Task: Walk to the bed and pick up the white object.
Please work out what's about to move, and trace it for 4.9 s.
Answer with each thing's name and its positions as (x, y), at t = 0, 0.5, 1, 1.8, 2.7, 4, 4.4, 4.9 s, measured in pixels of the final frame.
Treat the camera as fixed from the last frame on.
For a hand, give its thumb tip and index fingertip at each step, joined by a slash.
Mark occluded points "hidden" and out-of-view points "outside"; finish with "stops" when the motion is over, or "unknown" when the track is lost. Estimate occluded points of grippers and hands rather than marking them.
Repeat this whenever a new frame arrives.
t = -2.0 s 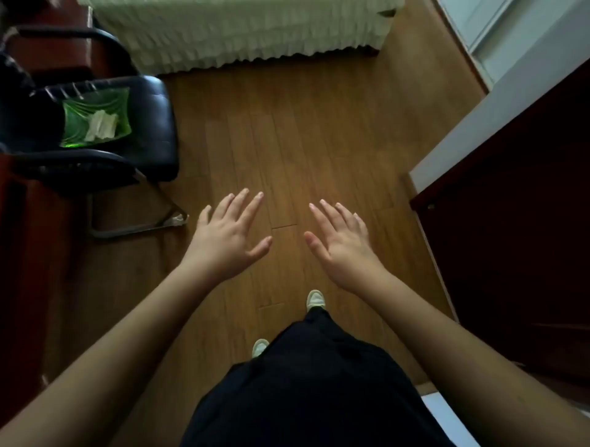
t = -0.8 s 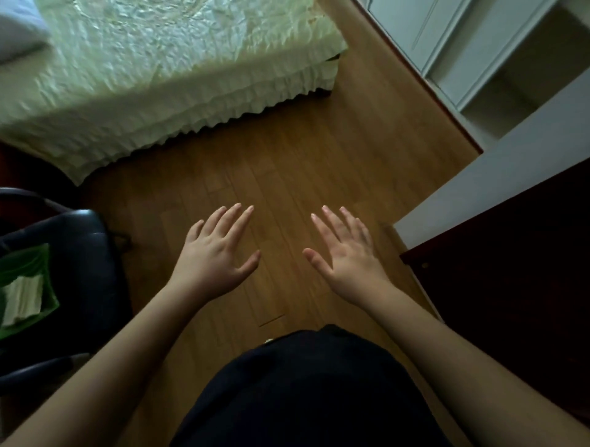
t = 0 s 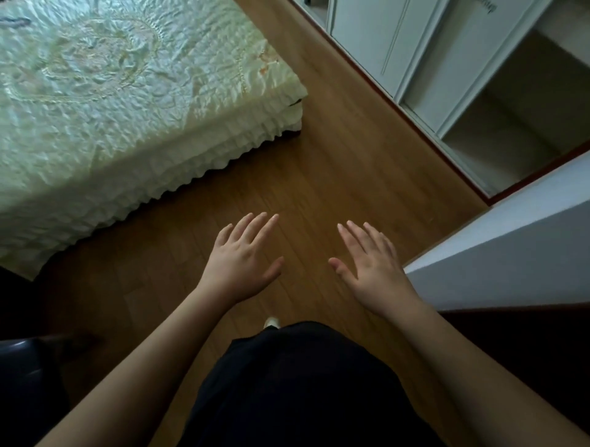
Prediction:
left hand: (284, 257)/(273, 211) (291, 146)/(287, 114) (342, 72)/(335, 52) outside outside outside outside outside
right hand: (334, 256)/(341, 222) (316, 139)/(329, 119) (367, 70)/(376, 62) outside outside outside outside outside

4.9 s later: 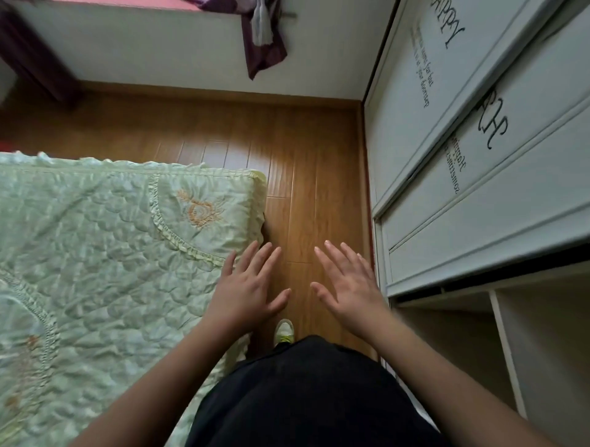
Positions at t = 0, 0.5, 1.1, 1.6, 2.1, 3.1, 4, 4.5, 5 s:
left hand: (290, 287)/(277, 247) (300, 193)/(288, 165) (312, 100)/(300, 83) (260, 49)/(248, 37) (237, 15)/(223, 8) (102, 0)/(80, 5) outside outside outside
right hand: (314, 281)/(318, 246) (323, 181)/(330, 158) (328, 91)/(327, 80) (276, 29)/(274, 18) outside outside outside outside outside

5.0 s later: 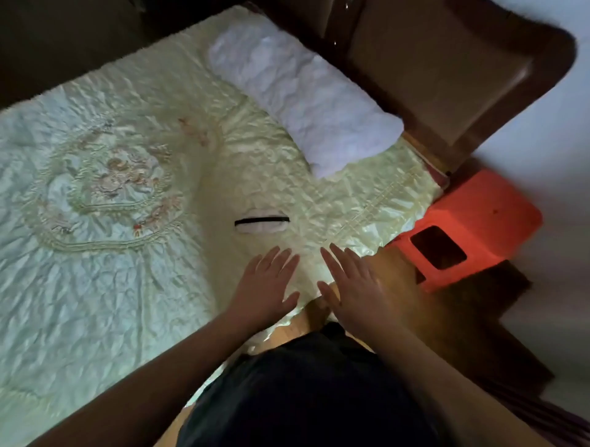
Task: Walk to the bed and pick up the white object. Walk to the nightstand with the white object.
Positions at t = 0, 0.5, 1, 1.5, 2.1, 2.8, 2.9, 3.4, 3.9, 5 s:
white eye mask with black strap: (262, 221) (262, 221) (262, 221) (262, 221) (260, 222) (257, 217) (254, 212) (234, 196) (199, 180) (268, 165)
left hand: (298, 290)/(295, 252) (282, 248)/(262, 223) (253, 247)/(236, 226) (260, 228)/(245, 217) (261, 231)/(247, 219) (234, 218)/(227, 218) (238, 210)/(238, 210) (236, 195)/(227, 192) (180, 177)/(192, 183) (265, 174)/(252, 169)
right hand: (320, 281)/(325, 246) (286, 231)/(277, 205) (259, 224)/(250, 204) (265, 217)/(252, 206) (261, 221)/(255, 206) (263, 209)/(252, 211) (260, 205)/(248, 205) (240, 189)/(214, 179) (214, 187)/(199, 168) (277, 176)/(267, 163)

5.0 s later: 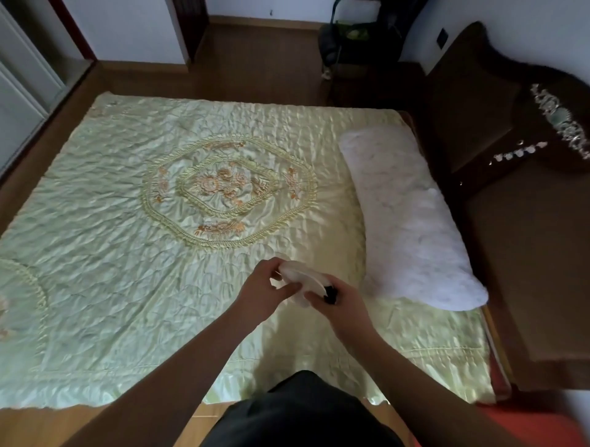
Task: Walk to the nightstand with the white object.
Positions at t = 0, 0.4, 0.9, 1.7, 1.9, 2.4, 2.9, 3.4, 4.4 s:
white eye mask with black strap: (305, 280) (290, 300) (135, 416) outside outside outside outside outside outside
left hand: (300, 283)/(293, 269) (251, 313)/(244, 292) outside outside outside outside outside outside outside
right hand: (306, 294)/(305, 276) (313, 317)/(296, 289) (187, 397)/(122, 410) outside outside outside outside outside outside

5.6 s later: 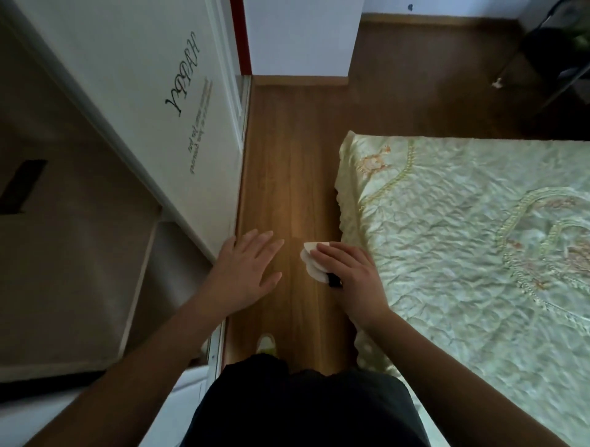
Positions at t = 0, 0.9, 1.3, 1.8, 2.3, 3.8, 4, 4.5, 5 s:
white eye mask with black strap: (318, 262) (343, 85) (321, 46) (341, 11) outside outside outside outside outside
left hand: (282, 270)/(279, 236) (318, 90)/(317, 78) (306, 51)/(306, 42) (322, 15)/(327, 5) outside outside outside outside outside
right hand: (321, 274)/(314, 249) (348, 97)/(340, 83) (324, 59)/(318, 44) (340, 27)/(339, 6) outside outside (553, 3)/outside outside outside

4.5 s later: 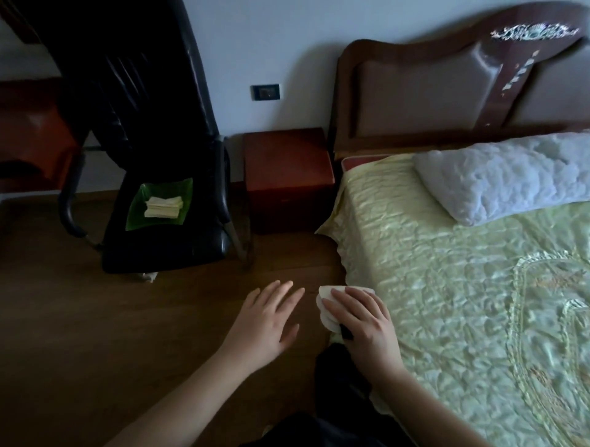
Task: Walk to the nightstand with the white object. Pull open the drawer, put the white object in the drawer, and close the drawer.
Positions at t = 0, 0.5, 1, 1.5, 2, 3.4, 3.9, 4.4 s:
white eye mask with black strap: (334, 307) (345, 174) (317, 154) (314, 175) (313, 193) (306, 201) stops
left hand: (298, 324)/(300, 286) (324, 205)/(321, 183) (308, 171)/(307, 159) (297, 191)/(294, 190) (295, 203)/(295, 202) (296, 228)/(296, 224) stops
right hand: (338, 326)/(328, 300) (352, 184)/(340, 171) (319, 167)/(312, 152) (321, 184)/(311, 175) (320, 200)/(312, 194) (311, 203)/(305, 203) (308, 210)/(309, 211) (306, 209)/(309, 215)

